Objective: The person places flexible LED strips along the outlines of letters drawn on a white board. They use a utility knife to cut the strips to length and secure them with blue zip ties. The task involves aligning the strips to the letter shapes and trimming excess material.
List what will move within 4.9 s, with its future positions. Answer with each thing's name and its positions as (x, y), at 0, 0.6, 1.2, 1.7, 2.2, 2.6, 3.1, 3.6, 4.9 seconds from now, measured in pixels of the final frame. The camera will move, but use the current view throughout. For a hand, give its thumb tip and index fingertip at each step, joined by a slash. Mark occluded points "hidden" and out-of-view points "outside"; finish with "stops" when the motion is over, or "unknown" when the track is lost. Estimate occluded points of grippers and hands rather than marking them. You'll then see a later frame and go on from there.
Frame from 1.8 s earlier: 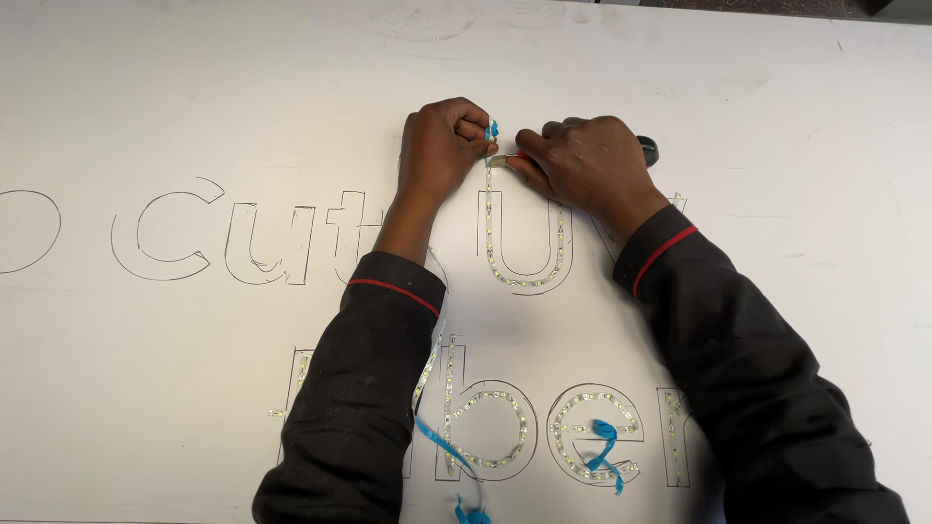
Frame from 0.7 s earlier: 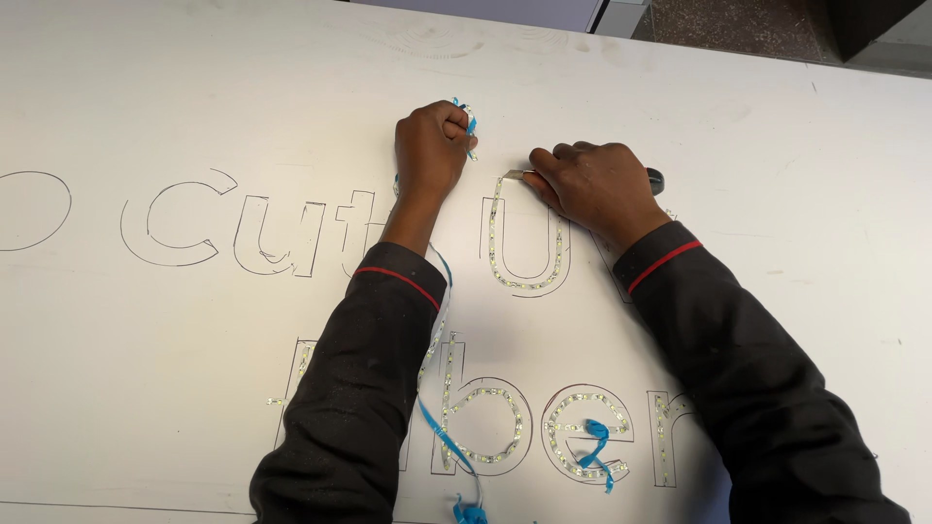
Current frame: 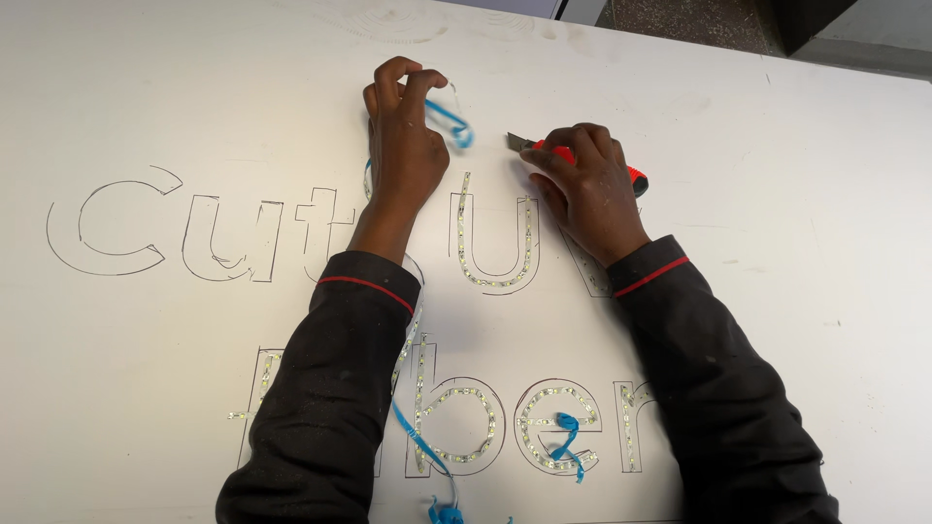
short white LED strip piece: (495, 282) (495, 282) (514, 261) (513, 175) (511, 133) (507, 156) (492, 267) (492, 289) (540, 296)
long LED strip with blue backing: (409, 335) (413, 338) (343, 431) stops
left hand: (405, 149)/(443, 91) (430, 110)/(439, 102) (508, 265)/(516, 252) (530, 163)/(519, 178) (529, 113)/(530, 132) (525, 128)/(528, 140) (490, 215)/(488, 215) (482, 270)/(490, 266) (450, 233)/(467, 218)
right hand: (535, 174)/(526, 151) (479, 182)/(465, 190) (531, 154)/(527, 153) (587, 142)/(600, 102) (535, 204)/(530, 197) (568, 204)/(546, 200) (580, 197)/(553, 179) (477, 219)/(476, 223) (497, 235)/(499, 220)

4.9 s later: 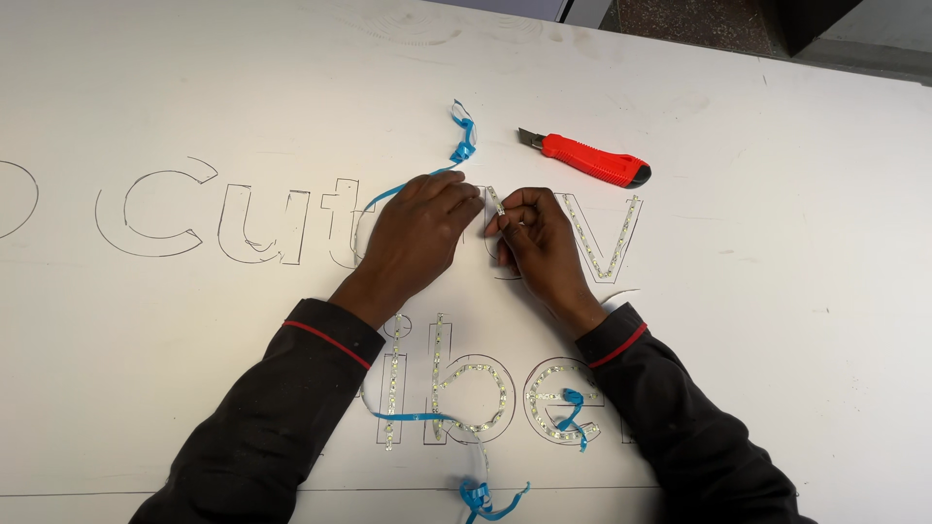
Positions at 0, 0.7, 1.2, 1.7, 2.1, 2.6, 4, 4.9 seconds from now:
short white LED strip piece: (542, 279) (514, 289) (505, 296) (499, 292) (499, 293) (496, 292) (494, 299) (499, 285)
left hand: (459, 217)/(475, 203) (433, 211)/(462, 190) (425, 205)/(451, 185) (426, 212)/(459, 191) (431, 217)/(464, 199) (438, 218)/(465, 198) (439, 216)/(471, 203) (421, 250)/(472, 247)
right hand: (503, 219)/(505, 205) (481, 218)/(490, 204) (477, 223)/(474, 217) (475, 226)/(480, 220) (479, 226)/(481, 222) (480, 227)/(478, 224) (474, 264)/(463, 235) (495, 280)/(494, 283)

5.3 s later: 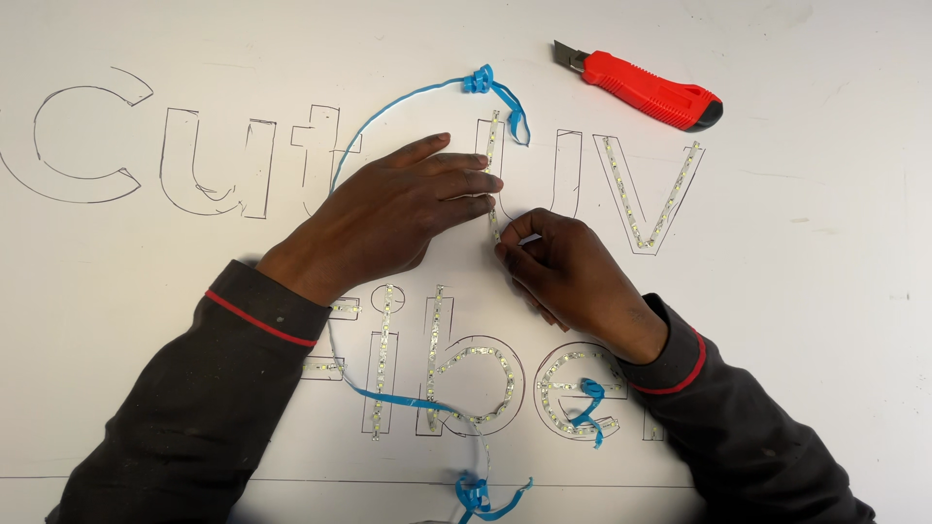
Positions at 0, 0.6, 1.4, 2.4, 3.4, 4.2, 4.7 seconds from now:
short white LED strip piece: (508, 253) (508, 254) (515, 248) (519, 242) (528, 234) stops
left hand: (431, 201)/(487, 204) (424, 197)/(485, 208) (426, 215)/(489, 208) (457, 224)/(494, 202) (466, 223)/(508, 207) (459, 241)/(514, 224) (466, 242)/(518, 225)
right hand: (500, 243)/(508, 261) (502, 243)/(509, 266) (516, 249)/(525, 250) (532, 250)/(566, 259) (545, 239)/(578, 246) (568, 220)/(595, 229) (565, 224)/(583, 217)

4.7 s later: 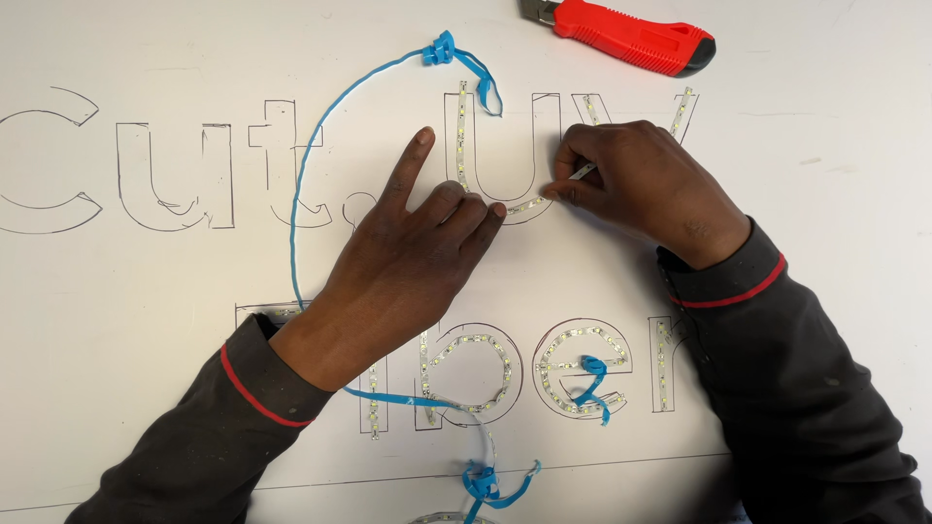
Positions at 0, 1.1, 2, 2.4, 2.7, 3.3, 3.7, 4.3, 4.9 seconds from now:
left hand: (442, 228)/(496, 204) (438, 220)/(517, 203) (480, 220)/(526, 205) (508, 231)/(524, 213) (494, 232)/(528, 207) (494, 228)/(527, 204) (491, 232)/(523, 207) (491, 234)/(519, 215) (491, 235)/(518, 214)
right hand: (551, 195)/(570, 186) (559, 180)/(560, 170) (526, 113)/(544, 108) (511, 119)/(518, 59) (506, 126)/(514, 20) (564, 72)/(549, 14) (535, 79)/(527, 14) (539, 82)/(536, 44) (542, 77)/(531, 37)

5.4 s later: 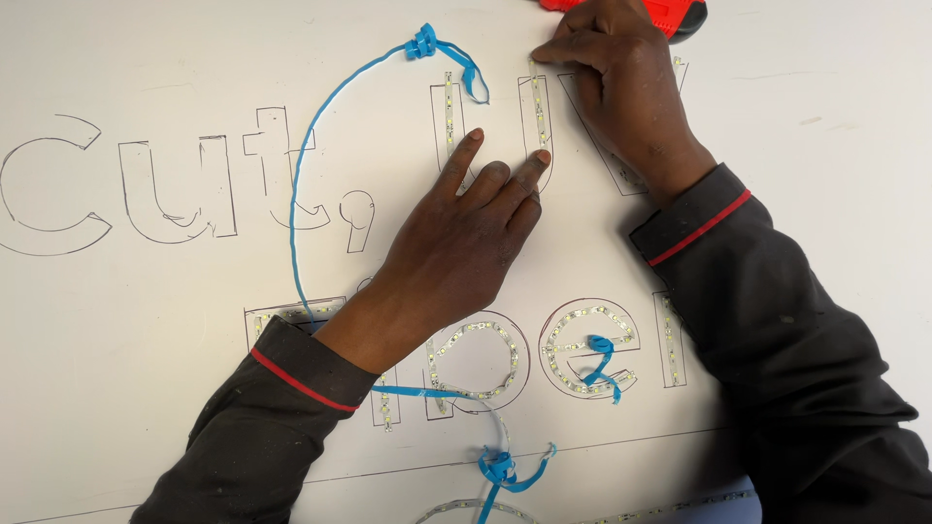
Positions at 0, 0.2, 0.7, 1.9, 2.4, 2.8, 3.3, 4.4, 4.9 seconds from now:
short white LED strip piece: (501, 192) (500, 193) (496, 192) (482, 182) stops
long LED strip with blue backing: (306, 309) (306, 309) (306, 309) (306, 309) (306, 309) (306, 309) (306, 309) (306, 309) (417, 433)
left hand: (500, 221)/(526, 195) (495, 219)/(523, 195) (438, 158)/(464, 120) (469, 215)/(465, 166) (519, 297)/(481, 215) (500, 254)/(468, 193) (486, 219)/(456, 185) (545, 210)/(508, 159) (449, 457)/(436, 395)
right hand: (586, 59)/(537, 52) (546, 58)/(541, 56) (551, 87)/(527, 55) (494, 245)/(540, 160) (538, 400)/(543, 308) outside outside outside outside/(567, 497)

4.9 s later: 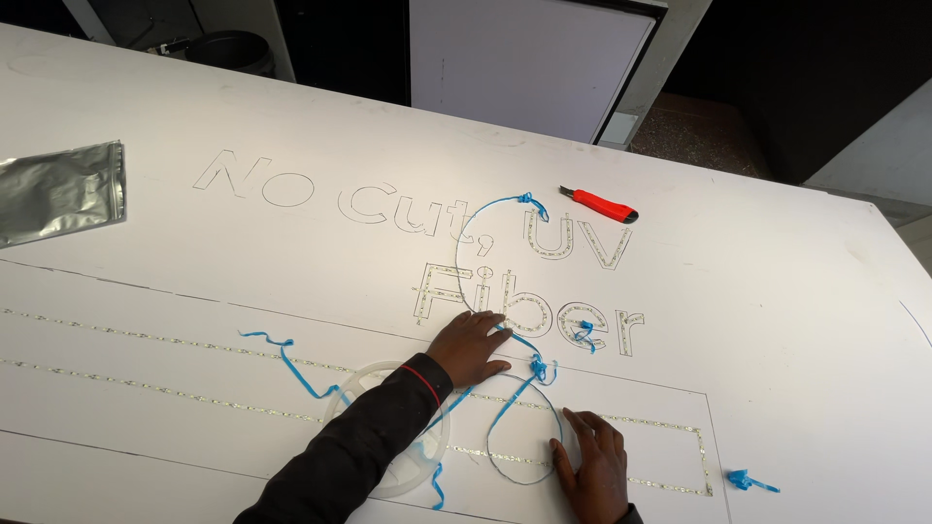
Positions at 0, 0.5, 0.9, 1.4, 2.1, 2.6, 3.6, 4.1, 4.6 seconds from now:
long LED strip with blue backing: (502, 330) (411, 394) (310, 370) (228, 395) (289, 429) (349, 439) (281, 424) (325, 426) (348, 422)
left hand: (507, 366)/(508, 332) (412, 404)/(422, 403) (277, 362)/(288, 359) (285, 405)/(299, 399) (274, 437)/(284, 430) (352, 458)/(371, 437) (284, 446)/(289, 445) (360, 458)/(366, 408) (378, 445)/(381, 452)
right hand: (556, 443)/(568, 410) (475, 440)/(475, 410) (501, 399)/(498, 384) (393, 435)/(391, 406) (368, 436)/(374, 439) outside (399, 436)/(389, 443) (375, 442)/(367, 433) (396, 442)/(394, 439)

